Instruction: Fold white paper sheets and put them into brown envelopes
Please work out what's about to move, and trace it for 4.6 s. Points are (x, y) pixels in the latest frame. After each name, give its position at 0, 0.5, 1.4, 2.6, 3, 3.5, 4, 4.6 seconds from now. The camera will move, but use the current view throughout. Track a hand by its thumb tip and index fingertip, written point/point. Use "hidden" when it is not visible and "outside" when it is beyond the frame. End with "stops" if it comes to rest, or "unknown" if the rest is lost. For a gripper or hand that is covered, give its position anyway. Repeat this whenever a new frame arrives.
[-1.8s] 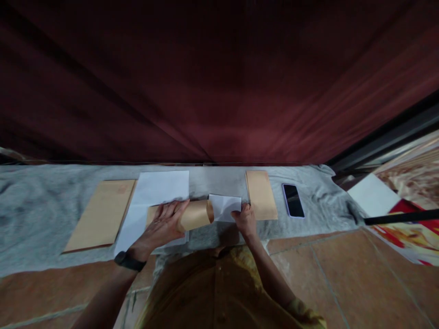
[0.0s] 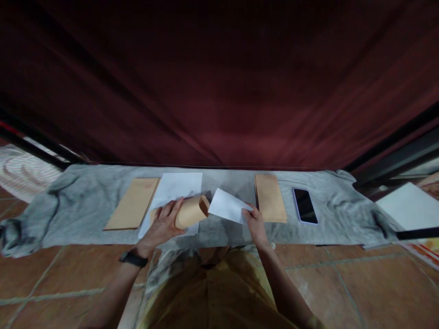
brown envelope: (181, 214) (183, 215) (198, 215) (203, 215) stops
folded white paper: (230, 207) (227, 216) (228, 218) hidden hidden hidden hidden hidden
left hand: (182, 229)/(182, 200) (185, 230)/(188, 200) (197, 228)/(205, 201) (200, 230)/(211, 204) (200, 230)/(211, 204) (200, 231)/(211, 206) (214, 233)/(219, 213) (216, 229)/(221, 214)
right hand: (244, 210)/(242, 207) (241, 217)/(236, 212) (233, 213)/(234, 220) (228, 215)/(226, 220) (228, 214)/(228, 219) stops

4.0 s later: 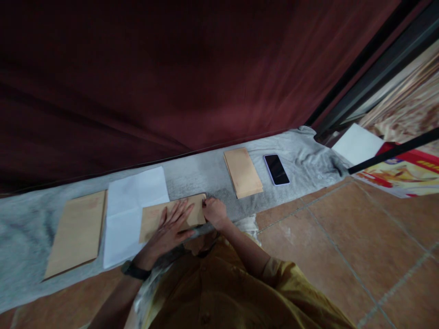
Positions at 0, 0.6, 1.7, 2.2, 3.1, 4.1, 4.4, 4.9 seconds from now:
brown envelope: (174, 217) (174, 218) (173, 218) (195, 190) (193, 192) stops
left hand: (192, 230)/(192, 207) (193, 224)/(195, 207) (194, 225)/(199, 213) (195, 221)/(197, 205) (211, 225)/(212, 210) (196, 226)/(204, 219) (192, 231)/(201, 221) (192, 229)/(198, 218)
right hand: (206, 205)/(207, 206) (205, 205)/(208, 208) (200, 199)/(198, 198) (210, 202)/(217, 200) (190, 196)/(184, 188) (212, 209)/(204, 201) (212, 226)/(203, 217) (210, 218)/(207, 218)

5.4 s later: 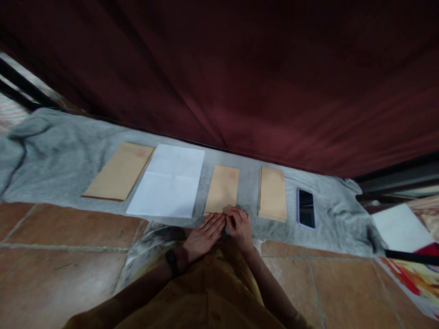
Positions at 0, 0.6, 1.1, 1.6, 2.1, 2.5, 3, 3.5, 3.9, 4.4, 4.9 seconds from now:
brown envelope: (222, 190) (223, 190) (223, 190) (225, 180) stops
left hand: (220, 235)/(227, 223) (221, 234)/(225, 219) (211, 224)/(221, 216) (215, 210)/(224, 203) (222, 217)/(227, 202) (223, 221)/(227, 205) (219, 223)/(219, 204) (218, 223)/(219, 205) (219, 227)/(219, 206) (222, 226)/(225, 208) (218, 224)/(220, 206)
right hand: (229, 218)/(227, 217) (226, 228)/(221, 216) (234, 210)/(234, 209) (237, 198)/(236, 197) (228, 218)/(224, 206) (228, 219)/(225, 205) (233, 218)/(231, 205) (220, 221)/(222, 205) (224, 221)/(227, 205) (224, 221)/(228, 205) (228, 220)/(233, 204)

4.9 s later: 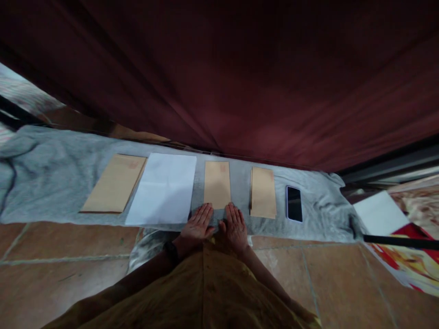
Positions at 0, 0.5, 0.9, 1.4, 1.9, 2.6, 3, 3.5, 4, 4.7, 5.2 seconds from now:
brown envelope: (217, 185) (217, 185) (218, 184) (221, 179) (227, 186) stops
left hand: (213, 227)/(214, 210) (207, 211)/(210, 203) (209, 205)/(207, 199) (220, 198)/(218, 195) (221, 208)/(218, 207) (217, 210)/(212, 204) (216, 211)/(219, 200) (218, 214)/(228, 203) (219, 213)/(225, 203) (221, 208)/(229, 195) unknown
right hand: (222, 222)/(226, 207) (217, 218)/(216, 205) (217, 218)/(217, 205) (225, 207)/(221, 198) (225, 207)/(225, 213) (235, 209)/(235, 213) (233, 209)/(234, 211) (232, 211)/(233, 212) (232, 211)/(233, 213) (233, 208)/(232, 208) (230, 205)/(225, 203)

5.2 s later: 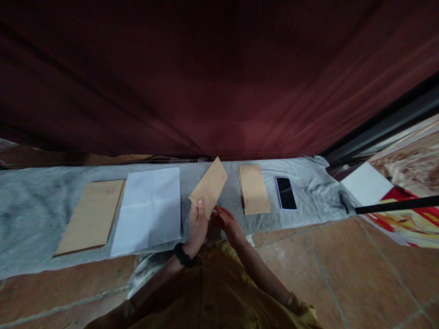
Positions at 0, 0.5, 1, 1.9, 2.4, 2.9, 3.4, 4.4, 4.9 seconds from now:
brown envelope: (211, 192) (209, 193) (216, 190) (256, 184) (263, 170) (259, 179) (254, 185) stops
right hand: (219, 210)/(215, 209) (213, 218)/(216, 209) (228, 212)/(224, 210) (270, 201)/(269, 197) (270, 199)/(268, 188) (268, 197)/(268, 202) (271, 201)/(267, 199) (272, 206)/(269, 203) (271, 208)/(268, 203)

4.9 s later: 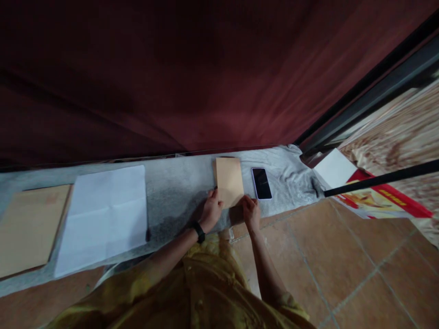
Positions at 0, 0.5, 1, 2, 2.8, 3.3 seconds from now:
left hand: (220, 203)/(222, 191) (223, 209)/(227, 196) (224, 208)/(227, 199) (135, 222)/(126, 210) (106, 238)/(89, 231) (105, 239)/(97, 227)
right hand: (245, 201)/(243, 196) (241, 201)/(242, 197) (242, 202)/(243, 196) (187, 218)/(182, 213) (143, 235)/(141, 227) (138, 229)/(135, 227)

